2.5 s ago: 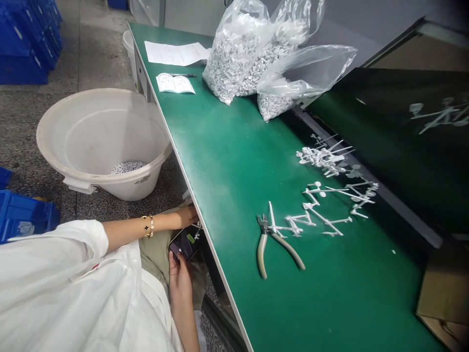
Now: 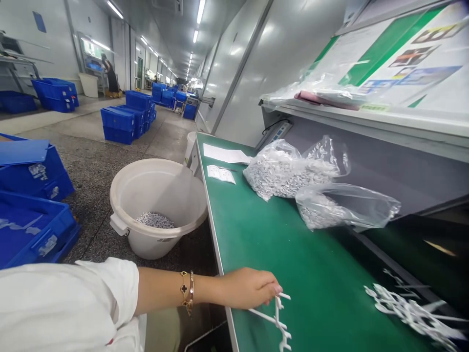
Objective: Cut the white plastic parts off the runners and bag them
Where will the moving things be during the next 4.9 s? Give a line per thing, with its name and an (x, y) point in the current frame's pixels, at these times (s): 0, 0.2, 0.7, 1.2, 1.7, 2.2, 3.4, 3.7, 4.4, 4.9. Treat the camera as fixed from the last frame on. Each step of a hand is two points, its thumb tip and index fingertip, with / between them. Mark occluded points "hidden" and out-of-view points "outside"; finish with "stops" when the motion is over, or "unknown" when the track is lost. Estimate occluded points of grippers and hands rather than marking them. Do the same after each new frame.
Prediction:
white plastic runner: (278, 321) (281, 327) (260, 303) (269, 317) (277, 321) (274, 316) (273, 318) (274, 321) outside outside
left hand: (280, 293)/(273, 301) (280, 294)/(274, 303) (276, 285)/(269, 295) (279, 289)/(269, 298) (283, 288)/(275, 299) (281, 287)/(272, 298) (281, 289)/(272, 301) (283, 293)/(273, 303) outside outside

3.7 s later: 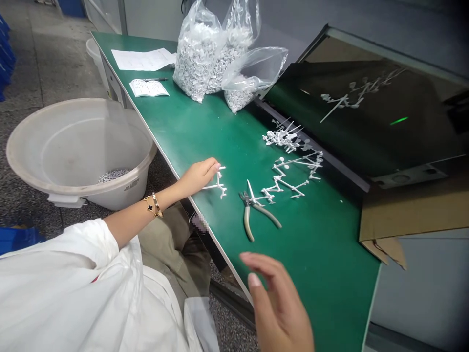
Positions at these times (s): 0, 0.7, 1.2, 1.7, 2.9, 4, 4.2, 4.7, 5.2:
beige-handled cutting pliers: (254, 210) (276, 215) (292, 220) (295, 220) (297, 222) (304, 220) stops
white plastic runner: (219, 184) (268, 184) (289, 202) (289, 204) (276, 197) (260, 206) stops
left hand: (220, 164)/(216, 175) (278, 159)/(264, 172) (302, 184)/(277, 193) (301, 182)/(278, 194) (302, 184)/(279, 199) (274, 181)/(279, 186) (285, 178)/(277, 183) (275, 199)/(285, 210) (275, 206)/(277, 211)
right hand: (248, 270)/(239, 258) (273, 220)/(275, 207) (278, 217)/(290, 214) (283, 218)/(287, 213) (284, 218)/(285, 210) (293, 218)/(292, 216) stops

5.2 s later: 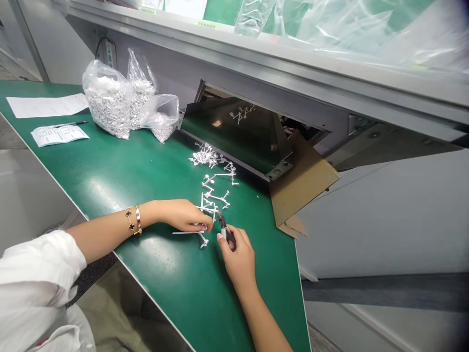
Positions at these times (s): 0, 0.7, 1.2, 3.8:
beige-handled cutting pliers: (226, 233) (218, 233) (218, 233) (207, 236)
white plastic runner: (199, 234) (216, 203) (224, 210) (233, 236)
handful of small white plastic parts: hidden (198, 211) (199, 218) (192, 200)
left hand: (204, 230)/(206, 234) (210, 203)/(207, 206) (213, 208)/(208, 212) (199, 194)/(195, 197)
right hand: (221, 233)/(221, 230) (212, 234)/(216, 228) (212, 235)/(217, 226) (198, 242)/(205, 228)

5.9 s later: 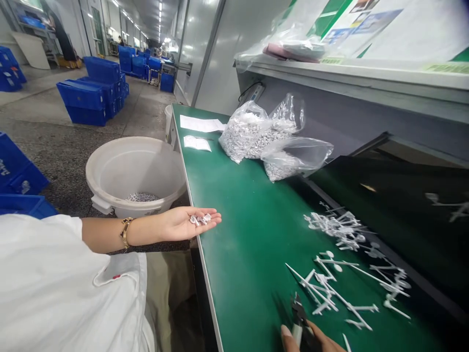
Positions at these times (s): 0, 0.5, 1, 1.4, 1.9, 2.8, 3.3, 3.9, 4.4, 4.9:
beige-handled cutting pliers: (294, 329) (279, 321) (280, 327) stops
white plastic runner: (347, 343) (347, 343) (347, 343) outside (313, 317) (166, 156) hidden hidden hidden hidden
white plastic runner: (311, 287) (311, 287) (311, 287) (311, 287) (311, 288) (171, 141) hidden hidden hidden hidden
white plastic runner: (352, 309) (352, 309) (352, 309) (352, 309) (352, 309) (352, 309) (352, 309) (362, 313) (217, 188) hidden
left hand: (206, 217)/(215, 210) (202, 210)/(205, 210) (233, 202)/(224, 213) (240, 217)/(226, 221) (240, 217)/(227, 223) unknown

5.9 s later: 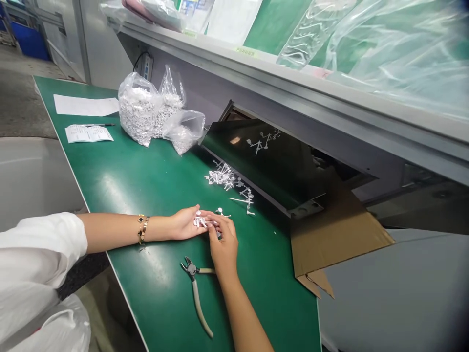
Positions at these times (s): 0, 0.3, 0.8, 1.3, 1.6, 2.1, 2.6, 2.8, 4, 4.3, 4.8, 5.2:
left hand: (199, 205)/(213, 211) (200, 207)/(213, 212) (199, 210)/(211, 215) (204, 215)/(212, 215) (203, 212)/(214, 215) (207, 219)/(218, 221) (209, 219)/(215, 221) (210, 215)/(214, 215) (166, 161)/(164, 160) (165, 161)/(163, 159) stops
right hand: (212, 223)/(207, 217) (204, 223)/(201, 218) (230, 219)/(224, 219) (226, 225)/(224, 220) (207, 227)/(206, 227) (203, 230)/(204, 231) (209, 232)/(206, 231) (211, 227)/(210, 226) unknown

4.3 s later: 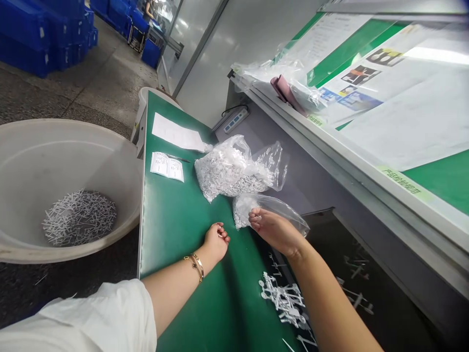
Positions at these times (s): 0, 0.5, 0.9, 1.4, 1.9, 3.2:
left hand: (221, 226)/(220, 224) (220, 226)/(221, 222) (221, 224)/(222, 220) (217, 221)/(223, 219) (215, 221)/(224, 215) (234, 240)/(240, 243)
right hand: (255, 220)/(253, 213) (245, 201)/(245, 197) unknown

